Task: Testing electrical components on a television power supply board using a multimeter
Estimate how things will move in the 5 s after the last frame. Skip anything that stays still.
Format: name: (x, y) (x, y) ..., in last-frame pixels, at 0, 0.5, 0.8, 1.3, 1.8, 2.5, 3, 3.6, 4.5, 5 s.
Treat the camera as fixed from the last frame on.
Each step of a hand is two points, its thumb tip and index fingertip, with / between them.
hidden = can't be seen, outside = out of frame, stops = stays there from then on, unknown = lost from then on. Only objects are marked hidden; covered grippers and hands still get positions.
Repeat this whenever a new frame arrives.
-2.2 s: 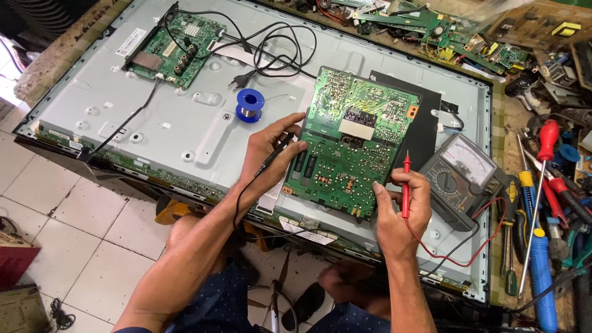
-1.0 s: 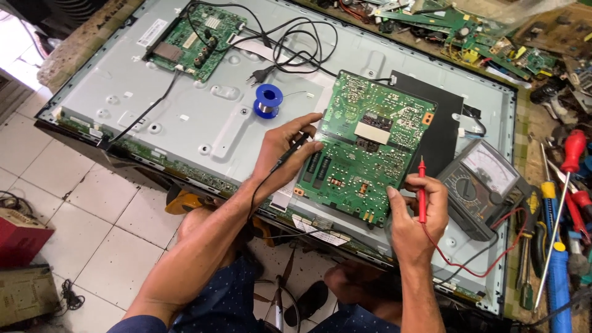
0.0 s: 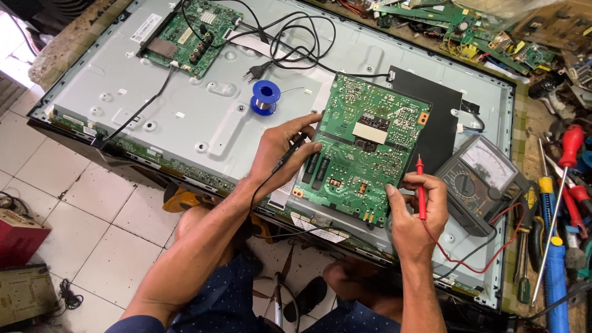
green power supply circuit board: (364, 148) (364, 148) (363, 147) (361, 148) (351, 155) (351, 153) (357, 146) stops
red multimeter probe: (421, 189) (420, 189) (420, 188) (417, 188) (408, 188) (408, 186) (429, 187) (419, 207) (415, 204) (421, 208)
black multimeter probe: (291, 150) (290, 152) (290, 152) (290, 152) (292, 153) (294, 150) (296, 146) (329, 186) (333, 194) (335, 200)
left hand: (319, 144)/(321, 116) (320, 143)/(322, 117) (320, 143)/(322, 117) (319, 143)/(321, 118) (314, 146)/(318, 126) (314, 142)/(322, 125) (319, 137)/(331, 118) (352, 185)/(359, 173) (358, 193)/(366, 183) (356, 204)/(364, 196)
right hand: (391, 184)/(411, 180) (390, 184)/(408, 179) (390, 185)/(408, 179) (387, 185)/(405, 180) (380, 185)/(397, 178) (382, 185)/(396, 178) (414, 182)/(416, 175) (405, 192)/(402, 187) (406, 191)/(404, 188) (421, 195)/(409, 196)

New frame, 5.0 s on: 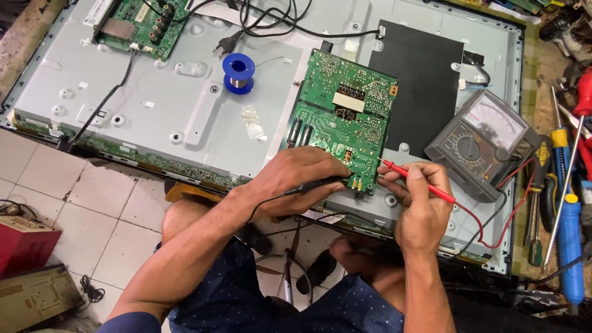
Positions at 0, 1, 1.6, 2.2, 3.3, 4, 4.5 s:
red multimeter probe: (418, 181) (433, 174) (419, 196) (409, 199) (416, 197) (413, 195) (417, 191)
black multimeter probe: (319, 183) (261, 121) (289, 156) (318, 187) stops
left hand: (343, 185)/(351, 176) (282, 119)/(293, 115) (313, 156)/(323, 152) (339, 186)/(347, 175) stops
right hand: (417, 167)/(405, 169) (423, 164)/(421, 146) (401, 183)/(394, 186) (391, 185)/(387, 188) (406, 187)/(402, 187) (400, 183)/(397, 182) (404, 178)/(401, 177)

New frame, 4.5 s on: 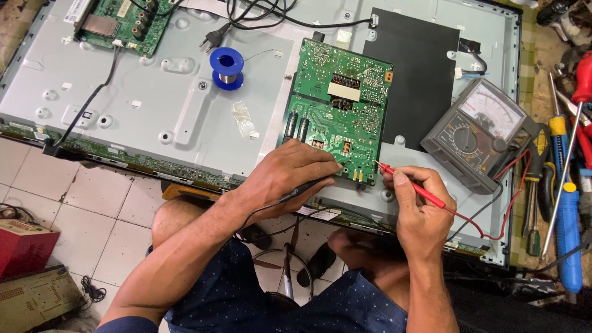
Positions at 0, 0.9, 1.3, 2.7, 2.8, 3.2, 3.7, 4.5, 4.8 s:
red multimeter probe: (413, 185) (402, 166) (393, 159) (361, 143) stops
right hand: (399, 172)/(397, 171) (391, 156)/(390, 152) (380, 152)/(380, 148) (345, 138)/(341, 136) (345, 138)/(341, 135) stops

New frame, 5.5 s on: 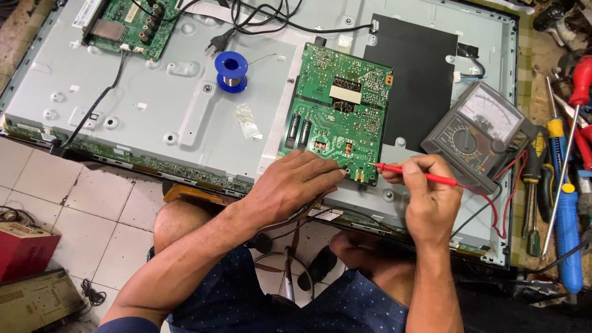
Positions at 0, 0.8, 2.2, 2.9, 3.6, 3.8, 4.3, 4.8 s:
red multimeter probe: (415, 174) (410, 183) (361, 152) (356, 153) (418, 185) (415, 187) (407, 188) (407, 187)
left hand: (335, 186)/(344, 177) (335, 186)/(342, 176) (337, 186)/(346, 176) (334, 185)/(343, 176) (335, 185)/(342, 176) (336, 186)/(343, 177) (334, 186)/(342, 176) (300, 154)/(304, 136)
right hand: (409, 161)/(399, 168) (395, 169)/(387, 177) (343, 146)/(341, 140) (338, 150)/(338, 141) (409, 172)/(398, 176) (404, 173)/(393, 178) (394, 172)/(387, 178) (397, 175)/(386, 178)

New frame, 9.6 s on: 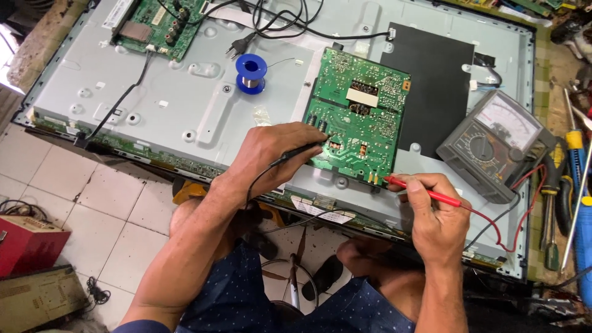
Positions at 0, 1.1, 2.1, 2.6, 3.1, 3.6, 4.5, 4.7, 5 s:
red multimeter probe: (422, 191) (421, 191) (422, 189) (381, 148) (372, 154) (373, 156) stops
black multimeter probe: (300, 150) (298, 151) (298, 150) (289, 138) (294, 147) (295, 148) (302, 147) (302, 147) (306, 133)
left hand: (320, 145)/(329, 144) (320, 147)/(328, 142) (319, 151)/(326, 137) (311, 133)/(321, 128) (316, 144)/(324, 136) (319, 145)/(326, 137) (325, 147)/(330, 139) (325, 147)/(332, 140) (324, 136)/(333, 128)
right hand: (409, 176)/(400, 182) (410, 178)/(400, 182) (412, 179)/(403, 183) (371, 141)/(369, 135) (362, 146)/(358, 143) (365, 147)/(361, 144) (367, 150)/(362, 146) (367, 152)/(362, 150) (363, 153)/(360, 150)

